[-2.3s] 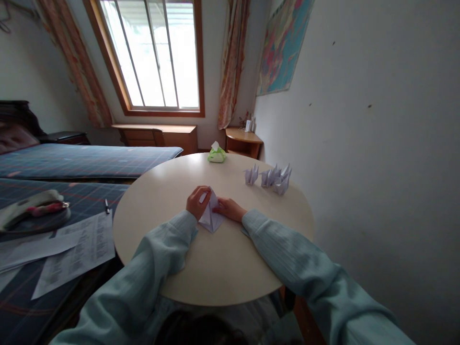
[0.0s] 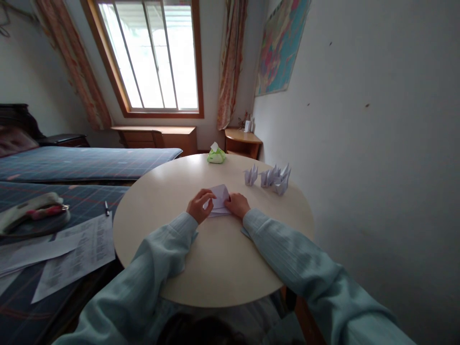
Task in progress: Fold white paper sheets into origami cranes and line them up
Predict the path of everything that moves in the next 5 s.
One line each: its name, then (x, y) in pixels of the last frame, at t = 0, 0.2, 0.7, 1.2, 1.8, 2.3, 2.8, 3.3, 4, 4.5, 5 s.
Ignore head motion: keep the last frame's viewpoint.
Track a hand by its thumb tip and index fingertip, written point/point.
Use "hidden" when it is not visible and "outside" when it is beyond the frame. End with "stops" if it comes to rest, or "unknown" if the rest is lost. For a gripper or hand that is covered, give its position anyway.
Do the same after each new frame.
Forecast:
left hand: (211, 201)/(217, 200) (214, 206)/(220, 206) (218, 210)/(222, 208) (213, 204)/(206, 207) (214, 209)/(213, 208) (214, 202)/(211, 206) (210, 206)/(205, 206) (212, 209)/(214, 206) (217, 209)/(217, 206) (211, 206)/(216, 204) (213, 214)/(216, 204)
right hand: (226, 201)/(226, 201) (226, 199)/(227, 200) (221, 200)/(229, 201) (223, 200)/(229, 201) (224, 198)/(228, 198) (223, 199)/(228, 199) (218, 205)/(224, 209) (223, 198)/(228, 201) (228, 193)/(231, 187) (219, 202)/(220, 201) (220, 202)/(220, 201)

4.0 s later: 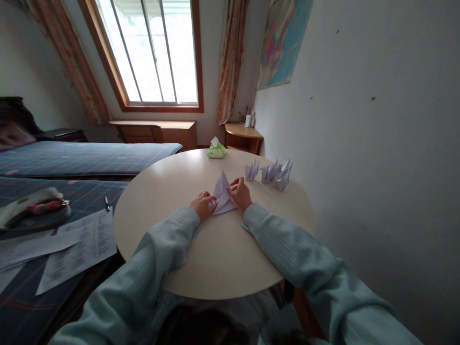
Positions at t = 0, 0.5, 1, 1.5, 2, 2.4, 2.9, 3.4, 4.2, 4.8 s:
partly folded white paper: (223, 196) (221, 197) (221, 197) (220, 199) (217, 205) (216, 206) (216, 206) (216, 206) (215, 217) (213, 212)
left hand: (217, 204)/(217, 201) (212, 202)/(217, 199) (214, 209)/(216, 199) (214, 207)/(216, 204) (212, 203)/(211, 198) (213, 205)/(211, 197) (214, 205)/(209, 203) (213, 203)/(208, 205) (215, 197)/(210, 203) (214, 198)/(214, 195)
right hand: (229, 189)/(231, 182) (219, 197)/(221, 197) (220, 198)/(220, 197) (221, 197)/(220, 197) (219, 203)/(218, 202) (217, 203)/(217, 202) (218, 203)/(218, 202) (219, 202)/(219, 197) (214, 212)/(209, 201) (215, 206)/(213, 204)

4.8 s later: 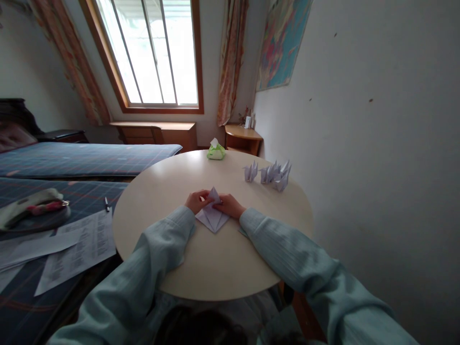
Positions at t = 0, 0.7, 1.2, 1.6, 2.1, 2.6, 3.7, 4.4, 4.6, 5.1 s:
partly folded white paper: (213, 213) (215, 208) (214, 209) (218, 205) (213, 193) (211, 192) (218, 199) (213, 196) stops
left hand: (213, 199)/(213, 196) (207, 201)/(208, 196) (204, 201)/(212, 201) (217, 209)/(222, 203) (212, 211)/(219, 201) (206, 204)/(216, 198) (215, 207)/(220, 198) (219, 212)/(216, 196) (217, 205)/(217, 201) (207, 191)/(205, 194)
right hand: (215, 207)/(212, 205) (220, 200)/(218, 188) (218, 199)/(215, 198) (221, 197)/(217, 195) (227, 196)/(222, 189) (228, 193)/(225, 189) (224, 196)/(224, 188) (220, 200)/(216, 197) stops

